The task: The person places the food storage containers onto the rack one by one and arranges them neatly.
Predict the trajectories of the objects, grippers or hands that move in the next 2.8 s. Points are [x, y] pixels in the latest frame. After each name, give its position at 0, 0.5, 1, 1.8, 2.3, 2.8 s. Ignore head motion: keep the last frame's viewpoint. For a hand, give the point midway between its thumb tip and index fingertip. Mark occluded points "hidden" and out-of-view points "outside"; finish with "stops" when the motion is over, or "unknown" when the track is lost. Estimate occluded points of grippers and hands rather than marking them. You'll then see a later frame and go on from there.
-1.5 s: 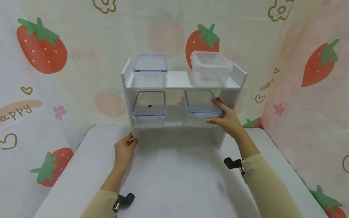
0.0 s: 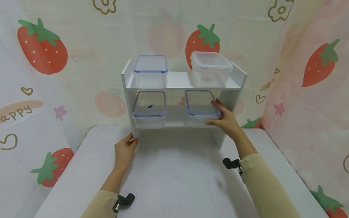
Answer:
right hand: [205, 112] [205, 112] [206, 112] [209, 114] [212, 120] [215, 126]

